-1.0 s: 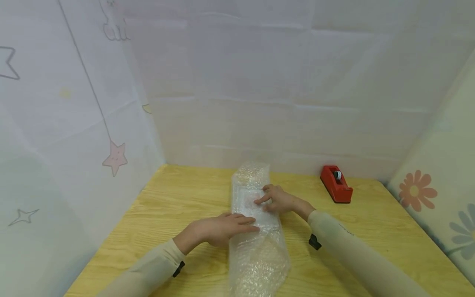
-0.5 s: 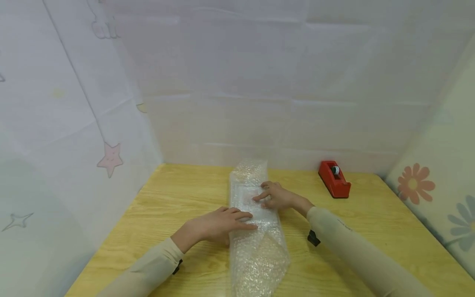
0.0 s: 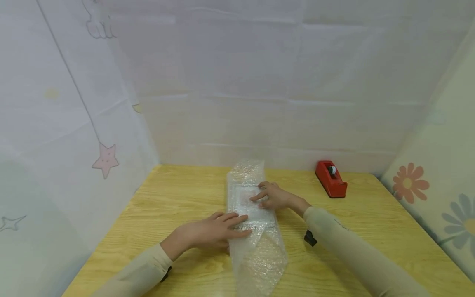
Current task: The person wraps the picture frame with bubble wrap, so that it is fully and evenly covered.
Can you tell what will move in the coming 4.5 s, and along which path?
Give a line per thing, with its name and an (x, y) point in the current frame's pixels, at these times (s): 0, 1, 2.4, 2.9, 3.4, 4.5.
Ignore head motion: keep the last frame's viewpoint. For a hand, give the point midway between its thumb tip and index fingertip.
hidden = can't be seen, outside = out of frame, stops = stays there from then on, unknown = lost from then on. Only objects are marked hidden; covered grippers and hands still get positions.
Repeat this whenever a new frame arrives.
bubble wrap around picture frame: (253, 223) (253, 219) (250, 201) stops
left hand: (234, 242) (235, 243) (225, 202) (227, 199) (227, 193) (224, 194)
right hand: (249, 203) (250, 203) (254, 189) (256, 188) unknown

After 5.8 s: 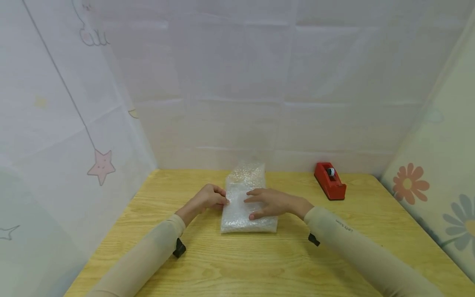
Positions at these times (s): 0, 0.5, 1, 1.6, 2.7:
left hand: (221, 199) (221, 195) (226, 196) (224, 186) (237, 161)

